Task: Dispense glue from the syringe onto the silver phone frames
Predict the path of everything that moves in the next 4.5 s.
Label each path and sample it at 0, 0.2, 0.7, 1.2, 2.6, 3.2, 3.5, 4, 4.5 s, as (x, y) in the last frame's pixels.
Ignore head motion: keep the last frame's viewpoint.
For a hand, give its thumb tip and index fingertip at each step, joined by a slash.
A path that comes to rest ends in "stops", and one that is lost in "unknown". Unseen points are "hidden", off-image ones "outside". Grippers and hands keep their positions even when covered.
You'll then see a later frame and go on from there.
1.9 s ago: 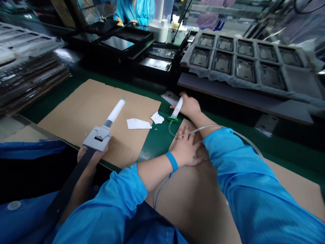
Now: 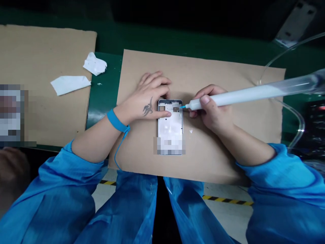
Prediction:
white glue syringe with green cap: (254, 94) (245, 102) (232, 109) (230, 109) (234, 109) (237, 108) (238, 107) stops
right hand: (195, 98)/(195, 101) (184, 102)/(187, 99) (176, 106)/(182, 100) (176, 106)/(181, 100) (176, 108)/(183, 103) (176, 108)/(183, 103) (176, 108)/(184, 104) (177, 107)/(185, 103) (178, 105)/(185, 102)

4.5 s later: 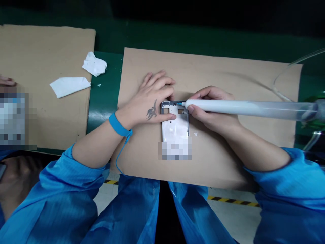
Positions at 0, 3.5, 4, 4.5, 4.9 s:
white glue syringe with green cap: (251, 108) hidden hidden (238, 99) (216, 107)
silver phone frame: hidden hidden hidden (206, 99) (174, 110)
left hand: (177, 121)/(172, 105) (162, 116)/(158, 84) (165, 122)/(160, 88) (156, 93)/(155, 79) (176, 105)/(168, 82)

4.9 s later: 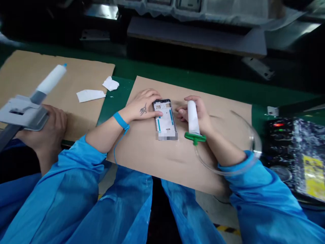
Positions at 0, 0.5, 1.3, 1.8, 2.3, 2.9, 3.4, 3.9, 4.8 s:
white glue syringe with green cap: (193, 120) (200, 120) (216, 116) (196, 125) (209, 123) (203, 121) (201, 121) stops
silver phone frame: (165, 120) (162, 120) (148, 90) (151, 118) (161, 134) (165, 135) stops
left hand: (165, 115)/(162, 101) (162, 118)/(162, 101) (146, 103)/(148, 76) (163, 117)/(157, 101) (169, 129)/(160, 115) (170, 126)/(162, 117) (169, 127)/(162, 117) (169, 127)/(162, 117) (167, 125)/(163, 117)
right hand: (177, 111)/(184, 101) (181, 110)/(182, 100) (198, 98)/(192, 97) (180, 114)/(179, 98) (171, 121)/(175, 115) (169, 117)/(172, 115) stops

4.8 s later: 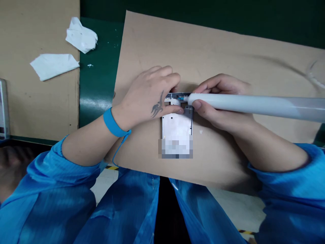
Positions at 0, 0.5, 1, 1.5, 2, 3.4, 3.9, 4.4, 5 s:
white glue syringe with green cap: (258, 105) (257, 104) (257, 103) (256, 102) (255, 102) (281, 96) (276, 68) (202, 3) (231, 99)
silver phone frame: (177, 125) (177, 125) (178, 125) (178, 125) (177, 125) (188, 97) (164, 116) (156, 115) (160, 101)
left hand: (180, 109)/(173, 96) (181, 109)/(173, 97) (182, 111)/(174, 96) (182, 111)/(175, 97) (179, 110)/(174, 95) (178, 101)/(170, 58) (177, 109)/(173, 39) (160, 114)/(162, 74) (160, 101)/(149, 64)
right hand: (188, 103)/(193, 97) (190, 102)/(196, 98) (189, 100)/(197, 96) (189, 98)/(197, 93) (187, 98)/(194, 94) (211, 86)/(222, 43) (242, 29)/(242, 5) (179, 8)/outside (206, 91)/(241, 53)

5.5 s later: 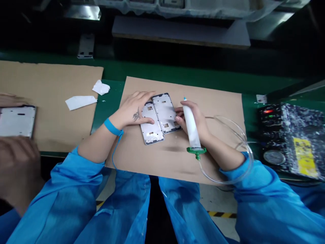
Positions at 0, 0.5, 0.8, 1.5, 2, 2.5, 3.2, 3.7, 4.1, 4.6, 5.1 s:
white glue syringe with green cap: (191, 127) (196, 130) (189, 128) (193, 130) (191, 139) (194, 138) (213, 109) (210, 116) (209, 116) stops
silver phone frame: (150, 123) (150, 124) (148, 126) (141, 118) (146, 122) (148, 125) (147, 132) stops
silver phone frame: (167, 113) (168, 114) (173, 111) (186, 112) (181, 121) (172, 125) (165, 127) stops
left hand: (159, 125)/(158, 93) (160, 124)/(162, 112) (158, 126)/(161, 106) (151, 116)/(152, 101) (147, 116)/(140, 98) (160, 122)/(155, 102) (167, 126)/(161, 115) stops
right hand: (174, 118)/(181, 103) (176, 121)/(175, 108) (177, 125)/(177, 108) (189, 122)/(181, 110) (176, 138)/(174, 121) (179, 128)/(172, 118) (172, 115)/(174, 110) (169, 116)/(173, 113) (167, 118)/(173, 113) stops

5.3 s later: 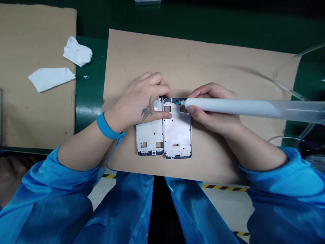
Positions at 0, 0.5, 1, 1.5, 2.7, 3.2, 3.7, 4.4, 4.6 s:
white glue syringe with green cap: (254, 108) (254, 107) (255, 105) (254, 104) (252, 105) (262, 106) (231, 113) (223, 14) (231, 12)
silver phone frame: (177, 128) (178, 128) (178, 128) (178, 128) (178, 128) (178, 128) (192, 106) outside outside
left hand: (177, 118)/(168, 102) (176, 121)/(168, 101) (173, 119)/(168, 101) (172, 118)/(168, 101) (175, 118)/(170, 102) (176, 118)/(170, 100) (155, 117)/(151, 92) (154, 111)/(154, 91) (153, 111)/(154, 91)
right hand: (180, 110)/(188, 102) (182, 108)/(191, 102) (184, 107)/(194, 102) (184, 107)/(195, 101) (183, 102)/(190, 98) (196, 100)/(202, 97) (198, 96)/(208, 71) (211, 21)/outside (231, 12)/outside

